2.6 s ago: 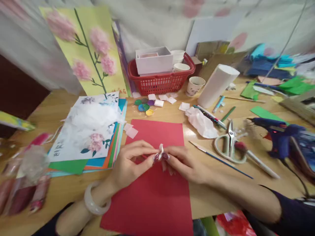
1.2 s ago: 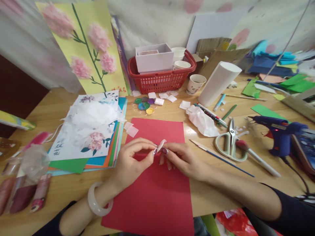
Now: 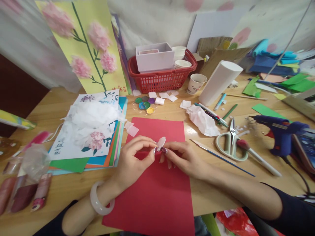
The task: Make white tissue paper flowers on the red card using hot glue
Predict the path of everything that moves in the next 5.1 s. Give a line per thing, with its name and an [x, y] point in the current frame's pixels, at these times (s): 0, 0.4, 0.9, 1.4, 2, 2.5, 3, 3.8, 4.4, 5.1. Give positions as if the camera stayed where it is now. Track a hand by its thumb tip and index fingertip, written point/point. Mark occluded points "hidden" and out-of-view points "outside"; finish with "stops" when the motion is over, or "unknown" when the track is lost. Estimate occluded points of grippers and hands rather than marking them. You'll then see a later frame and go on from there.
blue hot glue gun: [280, 132] [280, 132] [280, 132] [280, 132] [280, 132] [280, 132] [280, 132] [280, 132] [292, 135] [278, 133]
thin white tissue layer: hidden hidden hidden [142, 135] [131, 122] hidden hidden hidden hidden hidden
small white tissue square: [133, 131] [133, 131] [133, 131] [133, 131] [133, 131] [133, 131] [137, 124] hidden hidden hidden
left hand: [152, 148]/[157, 149] [153, 150]/[158, 147] [152, 148]/[158, 149] [137, 136]/[141, 137] [130, 129]/[134, 127] [110, 117]/[113, 115] [138, 130]/[142, 125] [156, 158]/[158, 138] [154, 147]/[161, 136] [154, 147]/[162, 138]
right hand: [163, 150]/[160, 159] [163, 151]/[159, 159] [163, 151]/[158, 158] [167, 150]/[166, 157] [159, 175]/[149, 159] [159, 204]/[144, 162] [159, 207]/[143, 163] [192, 199]/[173, 173] [297, 144]/[298, 160] unknown

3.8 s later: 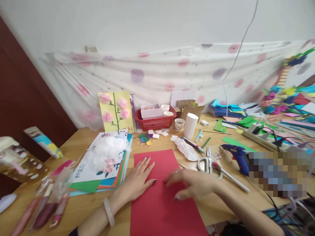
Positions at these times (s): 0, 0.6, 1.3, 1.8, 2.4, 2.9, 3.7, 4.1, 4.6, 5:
blue hot glue gun: [238, 155] [244, 157] [226, 153] [208, 150] [190, 174] [190, 174] [192, 174] [193, 174] [192, 173] [198, 173]
red card sheet: [160, 193] [160, 193] [160, 193] [160, 193] [160, 193] [160, 193] [160, 193] [160, 193] [159, 189] [163, 187]
left hand: [153, 180]/[154, 163] [151, 171]/[157, 162] [151, 171]/[158, 164] [164, 193]/[173, 183] [150, 165]/[141, 152] [154, 173]/[155, 158] [152, 162]/[142, 150] [167, 165]/[168, 155] [149, 161]/[138, 150] [178, 161]/[171, 150]
right hand: [176, 199]/[164, 186] [239, 160]/[251, 174] unknown

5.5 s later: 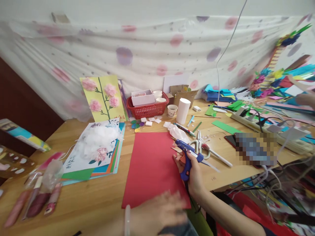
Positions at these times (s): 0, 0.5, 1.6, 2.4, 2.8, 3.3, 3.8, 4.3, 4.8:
blue hot glue gun: [187, 152] [185, 149] [155, 128] [145, 129] [145, 129] [145, 129] [146, 129] stops
left hand: [179, 222]/[184, 200] [167, 230]/[174, 201] [142, 160]/[137, 150] [147, 168]/[147, 156] stops
right hand: [186, 150]/[183, 153] [184, 149]/[180, 152] [145, 130]/[155, 137] [137, 134]/[147, 139] [137, 134]/[148, 139] [137, 133]/[147, 138] [138, 133]/[147, 138] [140, 133]/[148, 137] [138, 132]/[151, 140]

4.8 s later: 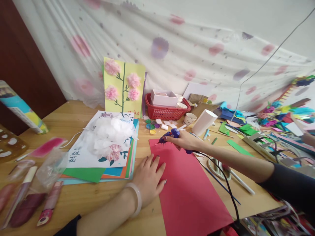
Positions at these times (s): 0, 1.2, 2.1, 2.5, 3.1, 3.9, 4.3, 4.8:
left hand: [165, 179]/[164, 164] [166, 179]/[165, 164] [165, 179]/[165, 164] [165, 179]/[165, 164] [165, 180]/[164, 164] [164, 181]/[168, 171] stops

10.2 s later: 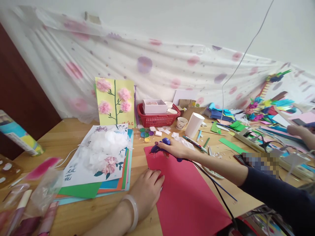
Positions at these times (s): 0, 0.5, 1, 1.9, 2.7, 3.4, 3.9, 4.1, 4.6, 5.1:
blue hot glue gun: [164, 144] [166, 144] [167, 144] [170, 145] [168, 146] [171, 147] [173, 146] [170, 147] [170, 146] [172, 144]
right hand: [156, 142]/[167, 157] [158, 143]/[168, 155] [158, 142]/[170, 157] [161, 143]/[171, 157] [159, 143]/[168, 159] [162, 144]/[171, 159] [163, 144]/[172, 159] [162, 144]/[170, 160] [163, 143]/[170, 159] [164, 140]/[170, 155]

